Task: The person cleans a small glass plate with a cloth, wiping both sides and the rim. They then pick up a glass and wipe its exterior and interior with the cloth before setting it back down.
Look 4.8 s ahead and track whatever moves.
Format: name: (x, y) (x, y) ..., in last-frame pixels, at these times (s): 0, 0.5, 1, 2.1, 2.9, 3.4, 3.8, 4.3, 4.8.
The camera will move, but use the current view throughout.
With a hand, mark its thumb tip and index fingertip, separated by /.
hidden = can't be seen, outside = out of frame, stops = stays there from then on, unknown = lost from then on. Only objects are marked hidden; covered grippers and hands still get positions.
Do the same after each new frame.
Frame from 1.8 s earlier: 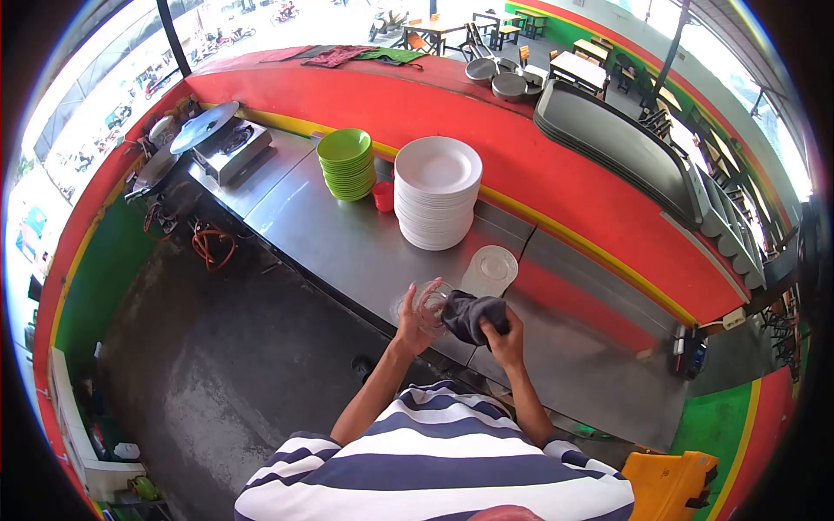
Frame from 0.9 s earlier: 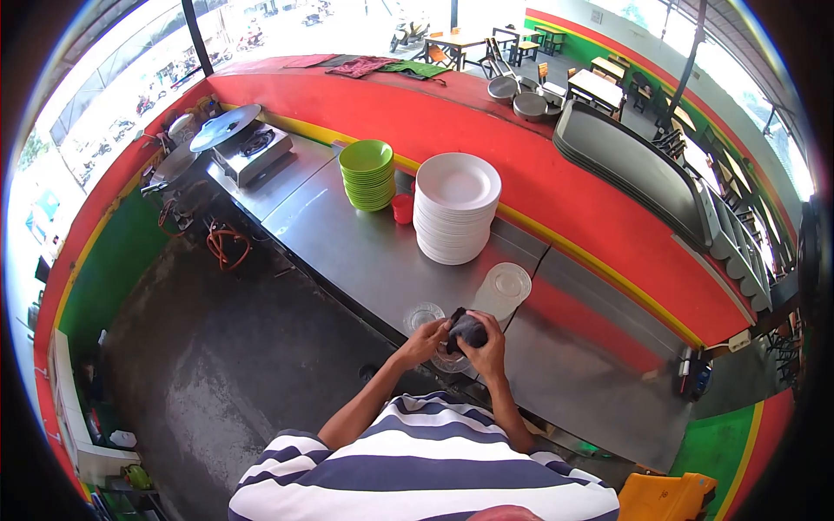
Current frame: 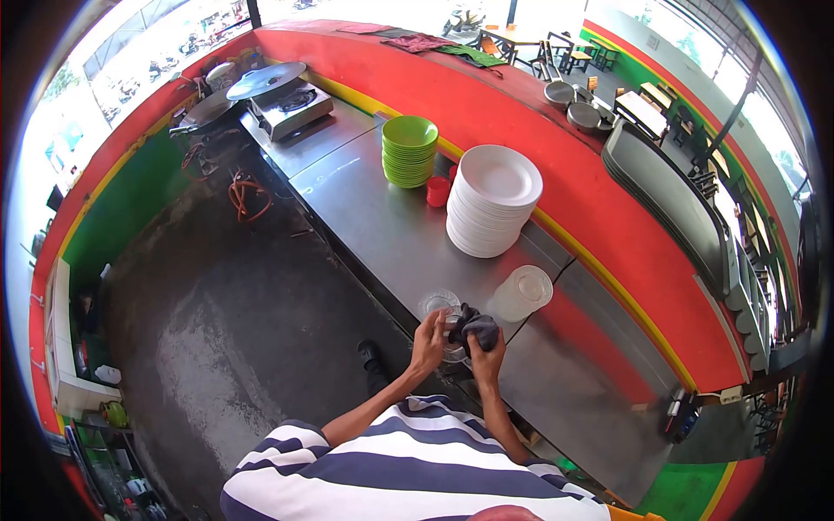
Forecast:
dark grey cloth: (476, 330) (474, 329) (471, 344) (464, 335) (483, 326) (480, 323) (486, 317) (484, 318) (499, 352)
small clear glass plate: (453, 340) (451, 338) (455, 366) (443, 357) (459, 332) (458, 347) (464, 340) (456, 315) (464, 353)
left hand: (443, 315)/(452, 311) (446, 313)/(447, 310) (452, 327)/(453, 329) (440, 325)/(440, 331) (446, 310)/(460, 314) (460, 311)/(451, 328) (456, 303)/(457, 314) (439, 286)/(452, 295) (458, 323)/(471, 335)
right hand: (470, 333)/(482, 324) (470, 330)/(476, 323) (467, 351)/(474, 331) (460, 341)/(468, 326) (482, 328)/(486, 323) (478, 327)/(482, 319) (485, 325)/(490, 317) (488, 326)/(490, 316) (501, 359)/(497, 339)

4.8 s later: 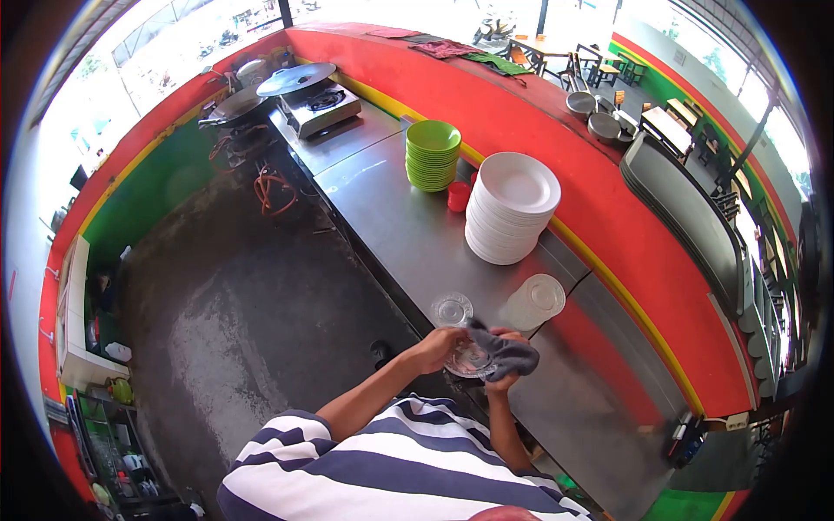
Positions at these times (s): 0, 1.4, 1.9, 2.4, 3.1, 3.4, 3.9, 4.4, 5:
dark grey cloth: (503, 356) (484, 357) (485, 353) (503, 344) (539, 371) (531, 365) (531, 372) (518, 363) (483, 301)
small clear glass plate: (469, 354) (472, 374) (468, 352) (482, 355) (514, 363) (501, 374) (506, 372) (489, 380) (456, 315)
left hand: (465, 324)/(478, 337) (475, 338)/(477, 351) (468, 320)/(474, 333) (484, 336)/(495, 338) (506, 353)/(508, 360) (503, 355)/(492, 367) (495, 346)/(494, 368) (502, 346)/(487, 364) (465, 284)/(460, 302)
right hand: (504, 362)/(503, 342) (478, 365)/(489, 339) (461, 379)/(480, 350) (488, 347)/(512, 324) (544, 354)/(541, 352) (524, 355)/(529, 353) (536, 358)/(532, 359) (506, 357)/(519, 351) (473, 290)/(480, 291)

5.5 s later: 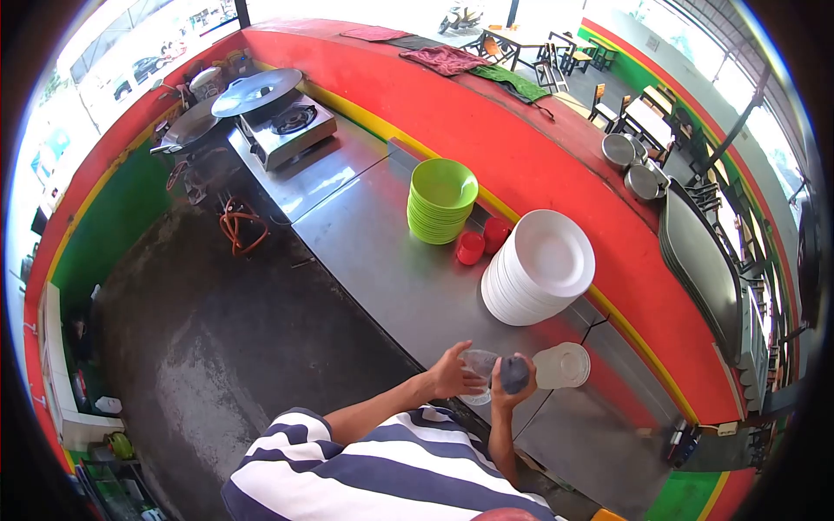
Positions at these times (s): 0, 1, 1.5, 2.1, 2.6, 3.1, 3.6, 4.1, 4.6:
dark grey cloth: (513, 374) (539, 420) (526, 407) (534, 419) (538, 406) (547, 417) (561, 411) (574, 406) (582, 401)
small clear glass plate: (480, 370) (520, 372) (505, 377) (504, 405) (521, 380) (538, 388) (555, 380) (564, 370) (566, 368)
left hand: (471, 347)/(477, 362) (526, 342)/(535, 350) (518, 346)/(525, 353) (521, 378)/(524, 379) (529, 349)/(529, 355) (547, 363)/(545, 361) (559, 359)/(558, 347) (565, 356)/(559, 343) (571, 360)/(560, 345)
right hand: (500, 361)/(517, 357) (546, 416)/(551, 410) (517, 397)/(521, 397) (527, 407)/(531, 412) (535, 392)/(535, 396) (552, 402)/(550, 406) (567, 398)/(565, 402) (579, 393)/(577, 396) (584, 390)/(582, 392)

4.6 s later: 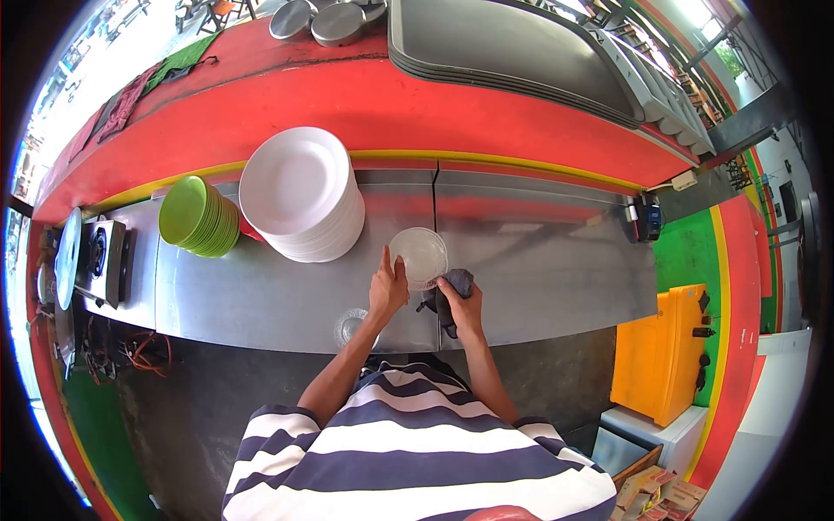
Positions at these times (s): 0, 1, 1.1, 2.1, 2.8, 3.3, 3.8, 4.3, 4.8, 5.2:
dark grey cloth: (451, 290) (436, 303) (433, 304) (392, 343) (388, 346) (397, 352) (409, 352) (406, 349) (337, 333) (341, 349)
small clear glass plate: (354, 330) (354, 330) (354, 330) (354, 331) (357, 336) (361, 344) (378, 350) (352, 345) (335, 335) (332, 338)
left hand: (402, 259)/(385, 248) (410, 277)/(383, 255) (410, 279)/(383, 255) (342, 322)/(333, 312) (345, 340)/(339, 330) (354, 347)/(347, 340) (360, 343)/(374, 331) (323, 316)/(364, 316) (322, 318)/(350, 303) (314, 319)/(347, 308)
right hand: (441, 279)/(445, 279) (431, 289)/(437, 286) (429, 288)/(435, 287) (383, 330)/(390, 330) (381, 334)/(388, 332) (390, 341)/(399, 339) (396, 342)/(406, 338) (401, 335)/(410, 329) (323, 352)/(329, 329) (341, 376)/(331, 355)

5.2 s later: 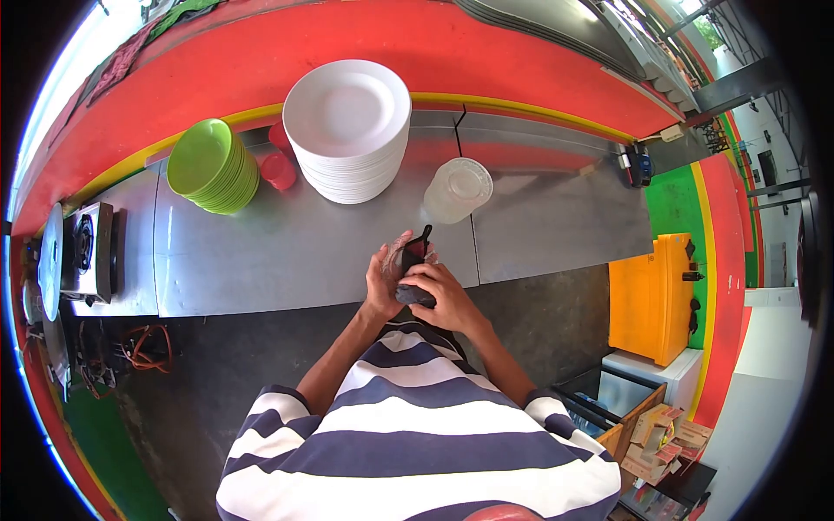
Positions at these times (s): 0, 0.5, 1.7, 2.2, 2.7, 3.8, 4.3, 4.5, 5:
dark grey cloth: (414, 275) (422, 253) (415, 278) (419, 365) (380, 376) (332, 302) (370, 292) (409, 277) (488, 276)
small clear glass plate: (404, 264) (408, 264) (391, 293) (392, 378) (356, 392) (299, 313) (344, 288) (382, 278) (469, 301)
left hand: (384, 245)/(414, 233) (383, 242)/(417, 232) (377, 289)/(376, 264) (386, 361)/(389, 360) (338, 395)/(347, 382) (296, 284)/(309, 281) (334, 262)/(344, 261) (365, 256)/(375, 252) (467, 266)/(464, 270)
right hand: (416, 306)/(405, 283) (420, 265)/(425, 223) (407, 276)/(412, 266) (404, 369)/(425, 351) (371, 378)/(389, 368) (312, 304)/(335, 293) (357, 284)/(378, 280) (397, 271)/(413, 263) (482, 295)/(484, 265)

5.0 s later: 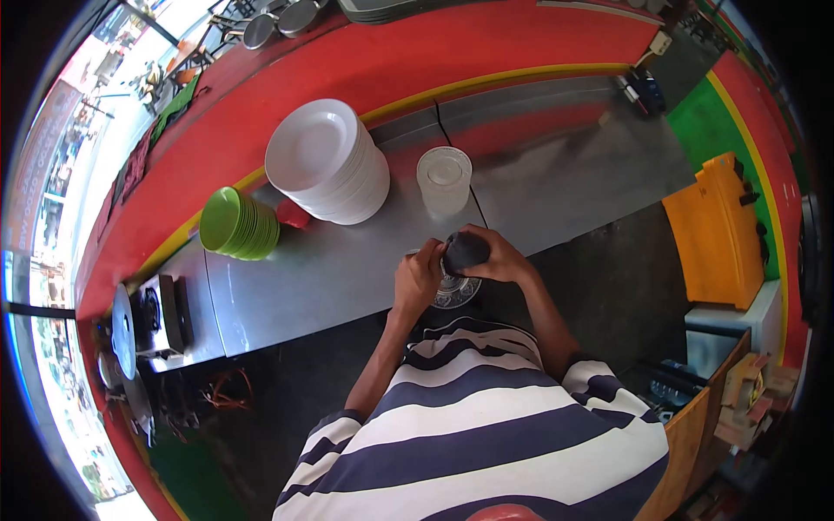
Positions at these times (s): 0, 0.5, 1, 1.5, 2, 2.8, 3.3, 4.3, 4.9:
dark grey cloth: (464, 251) (448, 239) (451, 264) (448, 257) (466, 234) (490, 243) (444, 222) (409, 223) (377, 236)
small clear glass plate: (452, 281) (429, 257) (459, 293) (431, 277) (418, 259) (443, 242) (405, 238) (367, 225) (370, 225)
left hand: (440, 247)/(441, 252) (403, 246)/(411, 245) (431, 266)/(434, 268) (409, 256)/(413, 262) (390, 234)/(405, 247) (416, 226)/(423, 237) (391, 232)/(405, 235) (338, 213)/(363, 219) (357, 211)/(383, 213)
right hand: (463, 272)/(457, 242) (434, 248)/(442, 227) (456, 283)/(442, 257) (436, 263)/(447, 244) (468, 234)/(467, 227) (507, 236)/(497, 226) (434, 215)/(451, 209) (395, 232)/(413, 212) (371, 250)/(379, 217)

